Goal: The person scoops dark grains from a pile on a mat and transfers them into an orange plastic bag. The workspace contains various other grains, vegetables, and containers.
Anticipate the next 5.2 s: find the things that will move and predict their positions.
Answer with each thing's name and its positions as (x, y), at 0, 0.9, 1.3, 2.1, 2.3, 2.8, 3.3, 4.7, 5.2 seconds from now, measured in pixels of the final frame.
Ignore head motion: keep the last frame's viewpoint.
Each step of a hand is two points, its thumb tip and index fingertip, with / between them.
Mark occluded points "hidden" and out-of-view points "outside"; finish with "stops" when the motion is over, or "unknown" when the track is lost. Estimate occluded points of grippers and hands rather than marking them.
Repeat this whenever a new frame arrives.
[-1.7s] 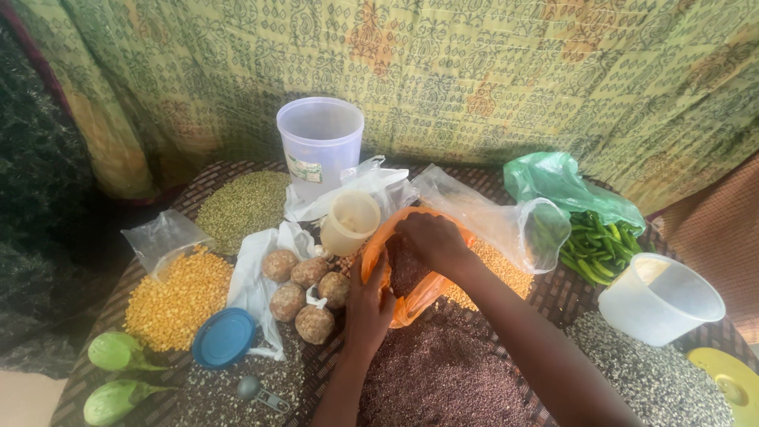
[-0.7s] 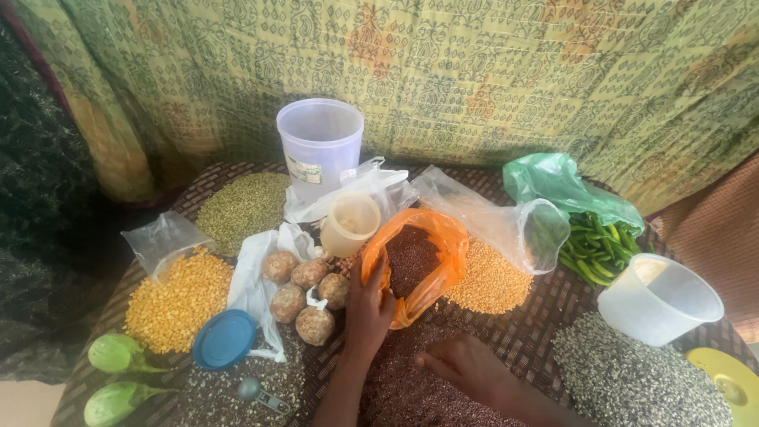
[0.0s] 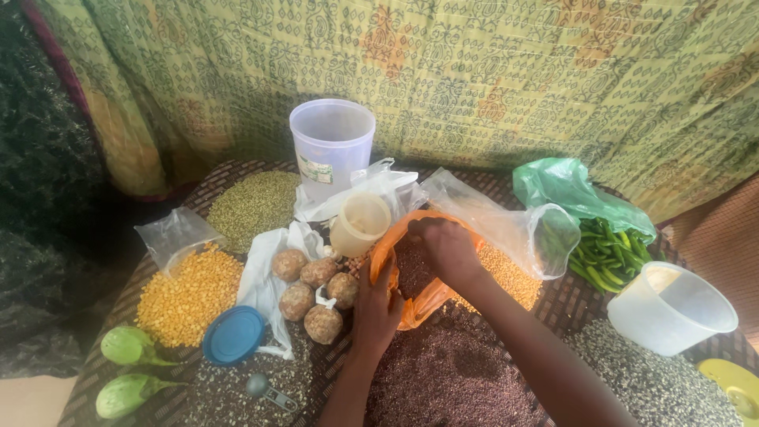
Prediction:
right hand: (425, 244)/(412, 233) (419, 358)/(431, 355) (410, 306)/(434, 319) (424, 266)/(418, 257) (454, 324)/(444, 312) (489, 377)/(463, 333) (472, 353)/(452, 321) (467, 333)/(459, 326) (490, 324)/(463, 324)

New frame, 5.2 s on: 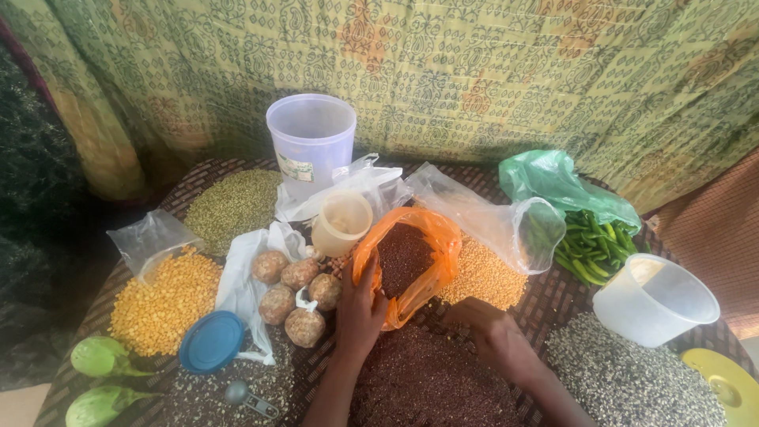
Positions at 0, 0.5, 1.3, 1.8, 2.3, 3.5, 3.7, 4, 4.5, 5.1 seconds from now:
orange plastic bag: (406, 263) (404, 264) (406, 264) (405, 264) (405, 264) (403, 265) (403, 265) (402, 264) (412, 254) (400, 248)
left hand: (378, 296)/(372, 253) (378, 296)/(372, 253) (378, 297)/(373, 253) (378, 296)/(373, 254) (378, 297)/(372, 254) (377, 297)/(372, 253) (376, 298)/(371, 254) (373, 290)/(362, 258) (415, 314)/(397, 283) (386, 284)/(379, 282)
right hand: (475, 321)/(448, 322) (454, 336)/(449, 333) (477, 312)/(464, 299) (472, 310)/(446, 304) (471, 308)/(451, 308) (461, 310)/(427, 300) (456, 307)/(428, 298) (458, 311)/(427, 300) (462, 307)/(426, 296) (457, 311)/(417, 302)

